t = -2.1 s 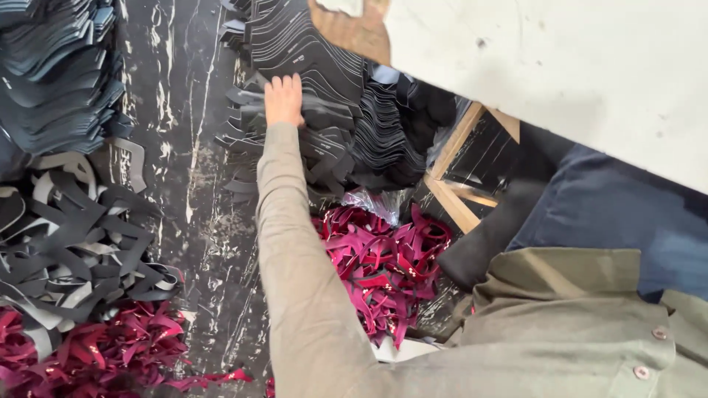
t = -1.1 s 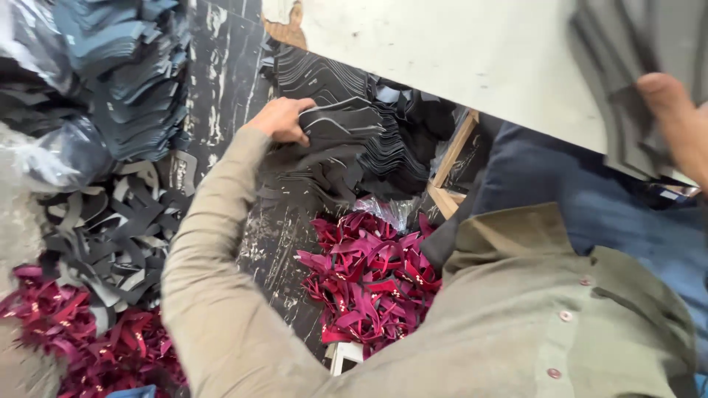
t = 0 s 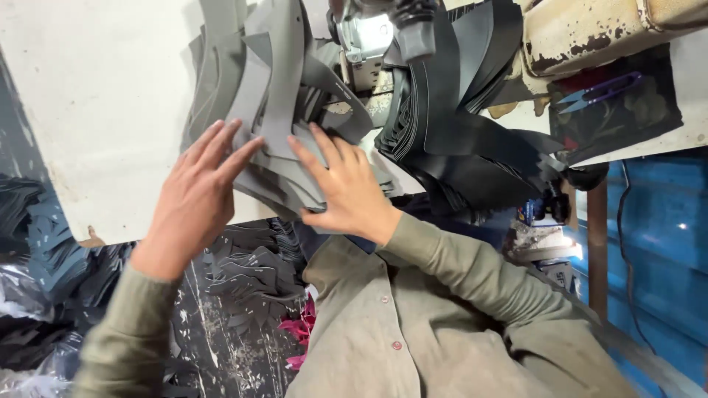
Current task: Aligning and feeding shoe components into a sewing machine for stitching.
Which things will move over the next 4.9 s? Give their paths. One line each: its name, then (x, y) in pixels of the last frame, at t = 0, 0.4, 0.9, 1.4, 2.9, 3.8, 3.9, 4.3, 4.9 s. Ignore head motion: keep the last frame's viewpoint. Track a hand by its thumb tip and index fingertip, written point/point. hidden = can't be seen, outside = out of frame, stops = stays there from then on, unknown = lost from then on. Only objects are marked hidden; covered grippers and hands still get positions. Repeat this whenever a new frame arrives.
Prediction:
stack of grey shoe pieces: (282, 127) (307, 120) (335, 31) stops
grey curved strip with logo: hidden hidden hidden (473, 214) (546, 122) (426, 96) (504, 148) (359, 46) (359, 46)
grey curved strip: hidden hidden hidden hidden (360, 56) (384, 86) (390, 89) (374, 94) (387, 70)
left hand: (219, 176)/(263, 134) (319, 222)/(290, 203) (390, 208)/(376, 192) (470, 273)/(466, 260) (385, 103)/(396, 93) (360, 98)/(369, 79) (393, 110)/(387, 85) (386, 95)/(352, 51) (402, 81)/(388, 25)
right hand: (303, 213)/(289, 138) (361, 178)/(362, 120) (515, 212)/(502, 195) (459, 228)/(444, 214) (514, 177)/(489, 159) (426, 165)/(442, 94) (406, 163)/(415, 101) (504, 171)/(568, 78) (560, 110)/(583, 104)

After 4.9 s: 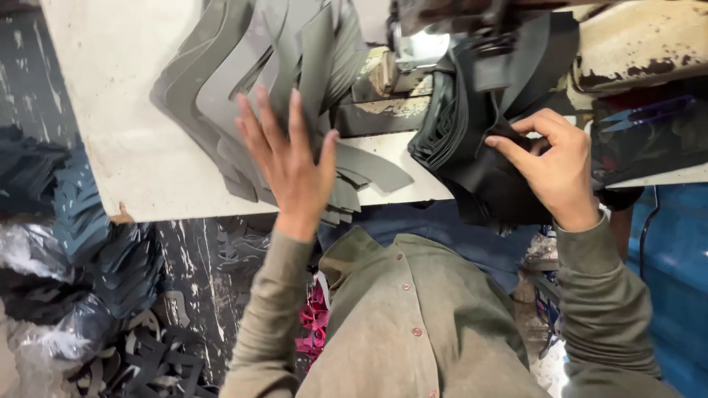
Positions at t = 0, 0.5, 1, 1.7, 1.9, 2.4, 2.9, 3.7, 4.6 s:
grey curved strip: (321, 127) (299, 140) (292, 135) (351, 168) (367, 209) (370, 171) (358, 199) (381, 203) (373, 157)
black shoe piece: (487, 149) (477, 135) (468, 143) (377, 221) (370, 271) (384, 112) (341, 259) (372, 272) (359, 229)
left hand: (336, 136)/(307, 94) (435, 159)/(417, 139) (301, 145)/(286, 137) (339, 194)/(344, 178) (338, 159)/(366, 143) (377, 132)/(374, 91) (362, 142)/(347, 91) (361, 143)/(395, 126) (378, 89)/(380, 68)
right hand: (489, 141)/(512, 131) (484, 138)/(497, 143) (474, 159)/(479, 164) (371, 206)/(368, 194) (394, 240)/(392, 235) (374, 221)/(374, 218) (375, 238)/(373, 234) (401, 245)/(397, 237) (369, 205)/(366, 206)

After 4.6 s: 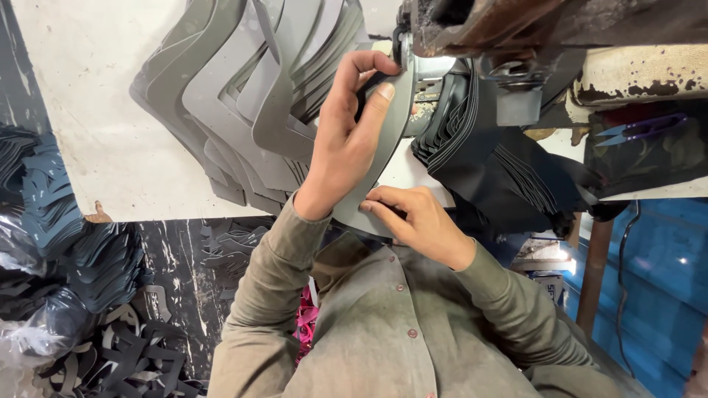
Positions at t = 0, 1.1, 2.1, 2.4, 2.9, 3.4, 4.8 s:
grey curved strip: (378, 160) (381, 171) (387, 165) (386, 166) (387, 162) (389, 118) (399, 126)
black shoe piece: (360, 233) (374, 218) (389, 209) (388, 208) (399, 210) (407, 184) (367, 101)
left hand: (389, 92)/(393, 70) (403, 102)/(394, 58) (396, 108)/(384, 54) (397, 107)/(384, 56) (397, 112)/(386, 65) (393, 129)/(380, 91) (394, 87)/(386, 53)
right hand: (370, 208)/(366, 208) (394, 190)/(390, 184) (403, 180)/(399, 176) (400, 178)/(397, 173) (404, 178)/(399, 175) (413, 148)/(411, 140) (411, 141)/(404, 138)

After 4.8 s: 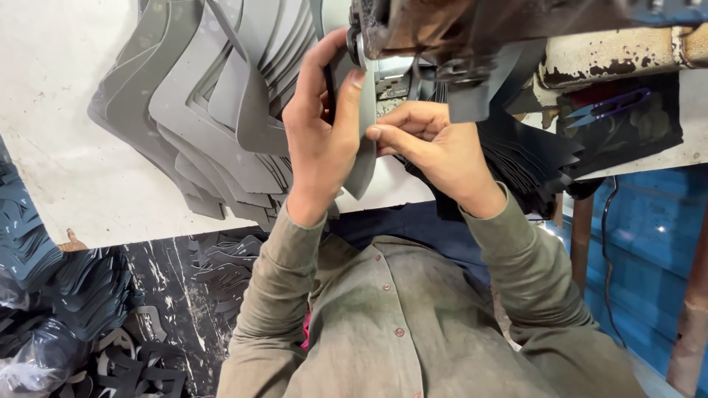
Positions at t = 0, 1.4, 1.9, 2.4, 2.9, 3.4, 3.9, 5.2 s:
grey curved strip with logo: (252, 129) (252, 129) (252, 129) (252, 129) (252, 129) (252, 129) (252, 129) (311, 175)
grey curved strip: (365, 116) (332, 11) (327, 12) hidden hidden hidden hidden hidden
bunch of black shoe pieces: (492, 127) (492, 127) (492, 127) (472, 138) (519, 93) (495, 129) (480, 125) (457, 137)
black shoe piece: hidden hidden hidden hidden hidden hidden (473, 147) (364, 151)
left hand: (354, 77)/(342, 43) (310, 29)/outside (353, 13)/outside (274, 124)/(206, 96) (272, 125)/(203, 99) (270, 152)/(217, 122) (347, 165)/(325, 136) (304, 196)/(308, 183)
right hand: (380, 131)/(372, 128) (505, 87)/(503, 77) (425, 184)/(472, 140) (447, 181)/(481, 148) (537, 117)/(503, 93) (486, 145)/(487, 120) (457, 144)/(474, 134) (351, 195)/(348, 187)

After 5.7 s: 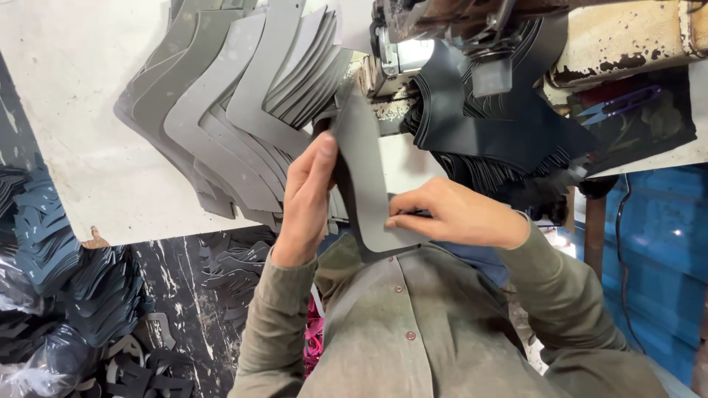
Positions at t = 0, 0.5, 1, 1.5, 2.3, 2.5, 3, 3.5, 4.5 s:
grey curved strip with logo: (367, 188) (367, 188) (369, 191) (366, 150) (368, 162) (382, 155) (389, 118) (388, 118) (372, 107)
black shoe piece: (345, 193) (394, 187) (365, 244) (359, 234) (364, 211) (380, 199) (410, 164) (406, 158) (398, 158)
left hand: (329, 146)/(357, 135) (371, 170)/(389, 160) (354, 125)/(372, 91) (366, 114)/(371, 81) (379, 88)/(366, 47) (383, 84)/(367, 50) (372, 98)/(354, 60) (372, 99)/(354, 52) (385, 131)/(367, 88)
right hand: (393, 223)/(393, 221) (397, 215)/(389, 208) (397, 223)/(394, 216) (359, 208)/(357, 208) (382, 180)/(378, 176) (395, 165)/(390, 160) (396, 119)/(400, 115) (398, 115)/(420, 62) (397, 113)/(398, 107)

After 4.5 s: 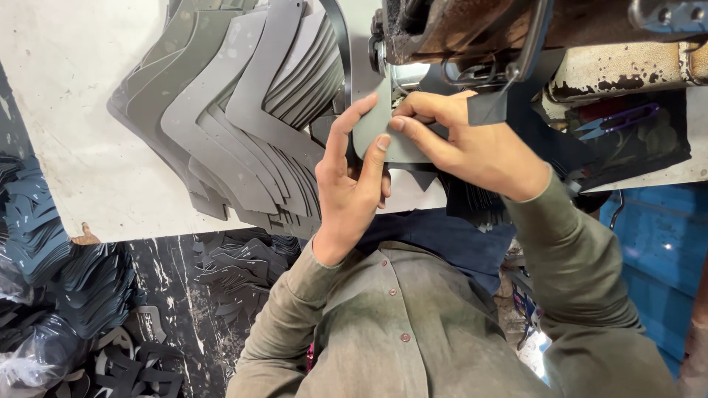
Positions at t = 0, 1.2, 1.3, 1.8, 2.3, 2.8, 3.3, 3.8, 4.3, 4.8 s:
grey curved strip with logo: (376, 122) (387, 98) (396, 98) (388, 117) (379, 104) (374, 85) (360, 24) hidden hidden hidden
black shoe piece: (400, 168) (415, 135) (429, 142) (352, 99) (350, 86) (347, 45) (345, 42) hidden hidden hidden
olive-grey curved strip: hidden hidden hidden hidden hidden (166, 113) (166, 113) (166, 113) (188, 114) (165, 150)
black shoe piece: hidden hidden hidden hidden hidden hidden hidden (457, 134) (444, 147) (425, 140)
left hand: (388, 140)/(372, 96) (382, 108)/(365, 64) (377, 95)/(365, 52) (378, 94)/(367, 58) (373, 115)/(365, 68) (373, 98)/(369, 59) (373, 39)/(369, 16) (239, 108)/(202, 90) (189, 118)/(163, 110) (158, 135)/(155, 143)
right hand: (401, 123)/(403, 117) (431, 93)/(434, 89) (430, 96)/(431, 89) (403, 133)/(396, 132) (400, 136)/(391, 135) (398, 107)/(389, 113) (428, 99)/(415, 95) (476, 122)/(504, 119) (466, 156)/(464, 154) (442, 159)/(437, 155)

